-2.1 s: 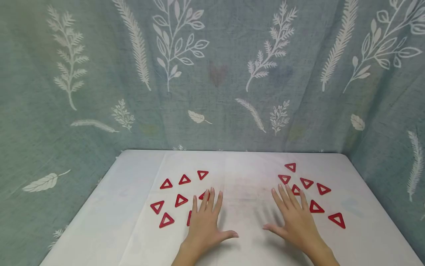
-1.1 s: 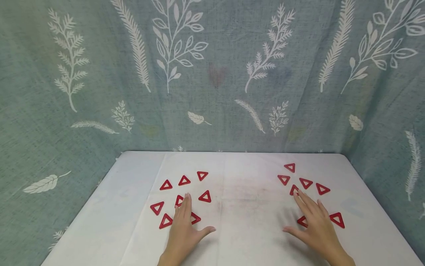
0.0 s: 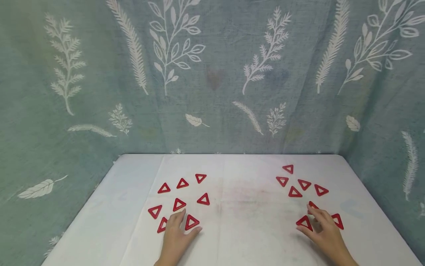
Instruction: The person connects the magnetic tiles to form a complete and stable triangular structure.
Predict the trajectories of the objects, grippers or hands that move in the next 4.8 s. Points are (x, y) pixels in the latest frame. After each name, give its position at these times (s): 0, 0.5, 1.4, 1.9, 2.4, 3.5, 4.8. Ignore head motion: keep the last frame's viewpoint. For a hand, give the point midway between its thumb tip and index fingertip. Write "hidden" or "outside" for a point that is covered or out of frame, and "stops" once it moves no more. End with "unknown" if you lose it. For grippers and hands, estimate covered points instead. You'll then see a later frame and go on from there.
red and yellow triangular magnetic tile: (191, 222) (191, 222) (200, 223) (209, 221) (216, 221) (227, 216) (241, 212)
red and yellow triangular magnetic tile: (305, 223) (304, 223) (296, 222) (290, 221) (281, 219) (265, 213) (251, 212)
left hand: (185, 218) (185, 222) (194, 222) (203, 220) (209, 219) (221, 215) (234, 209)
right hand: (292, 216) (296, 221) (288, 221) (282, 219) (273, 217) (256, 213) (243, 211)

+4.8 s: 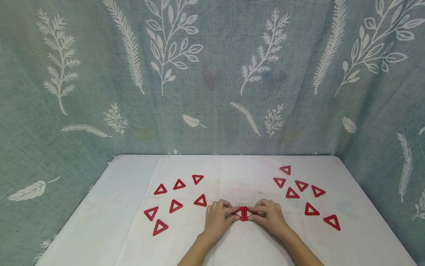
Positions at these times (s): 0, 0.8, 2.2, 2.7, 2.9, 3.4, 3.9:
red and yellow triangular magnetic tile: (333, 222) (333, 222) (333, 222) (332, 220) (332, 221) (327, 222) (321, 226)
right hand: (240, 212) (245, 211) (309, 213) (327, 216) (326, 218) (320, 223) (314, 226)

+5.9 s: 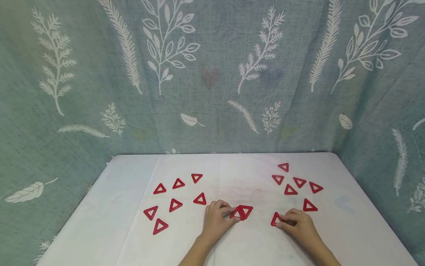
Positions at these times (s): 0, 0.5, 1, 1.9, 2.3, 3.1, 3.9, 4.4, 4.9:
red and yellow triangular magnetic tile: (277, 220) (267, 219) (259, 218) (254, 215) (253, 215) (254, 218) stops
red and yellow triangular magnetic tile: (309, 206) (309, 206) (309, 206) (309, 206) (309, 206) (309, 206) (309, 206) (307, 207) (300, 208)
right hand: (269, 220) (259, 219) (252, 217) (246, 216) (248, 215) (276, 211) (302, 206) (301, 207) (294, 209)

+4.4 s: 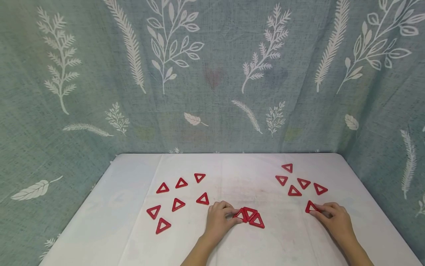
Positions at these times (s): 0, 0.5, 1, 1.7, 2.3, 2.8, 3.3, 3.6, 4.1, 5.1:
red and yellow triangular magnetic tile: (250, 214) (250, 213) (250, 214) (250, 214) (250, 214) (251, 216) stops
red and yellow triangular magnetic tile: (257, 221) (257, 221) (257, 221) (257, 220) (257, 221) (256, 226) (256, 231) (256, 233) (256, 233) (257, 229)
red and yellow triangular magnetic tile: (311, 208) (304, 210) (294, 209) (278, 206) (267, 204) (262, 206) (261, 212) (261, 215) (258, 214) (255, 210)
right hand: (305, 209) (298, 211) (289, 211) (272, 208) (262, 204) (257, 205) (254, 209) stops

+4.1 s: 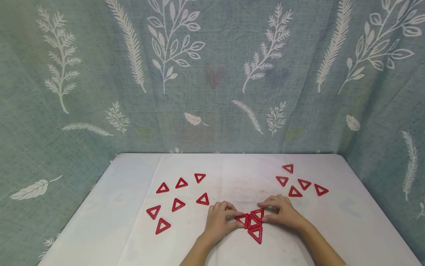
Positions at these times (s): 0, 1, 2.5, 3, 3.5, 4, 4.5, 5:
red and yellow triangular magnetic tile: (256, 234) (258, 229) (252, 236) (252, 235) (249, 237) stops
right hand: (251, 210) (253, 212) (252, 219) (254, 219) (256, 221) (254, 220) (250, 219) (248, 220)

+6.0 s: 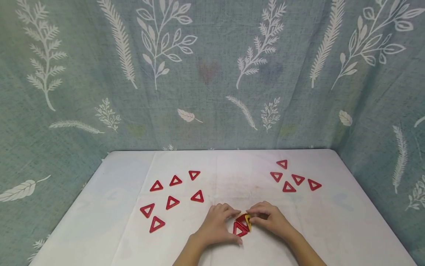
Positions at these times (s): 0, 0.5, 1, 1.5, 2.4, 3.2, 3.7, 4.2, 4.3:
red and yellow triangular magnetic tile: (242, 218) (243, 216) (244, 214) (244, 215) (239, 209) (236, 196) (236, 188) (234, 179) (235, 177)
red and yellow triangular magnetic tile: (244, 224) (244, 223) (243, 220) (244, 221) (240, 214) (237, 199) (236, 191) (235, 182) (235, 181)
red and yellow triangular magnetic tile: (239, 231) (237, 224) (236, 217) (240, 218) (236, 210) (234, 197) (234, 189) (233, 180) (233, 179)
red and yellow triangular magnetic tile: (248, 221) (249, 220) (247, 220) (245, 220) (240, 212) (237, 198) (236, 190) (235, 181) (235, 179)
left hand: (234, 225) (226, 226) (226, 216) (231, 216) (228, 212) (225, 199) (225, 190) (223, 182) (222, 180)
right hand: (242, 215) (241, 216) (242, 218) (240, 221) (235, 215) (232, 202) (231, 193) (231, 183) (231, 181)

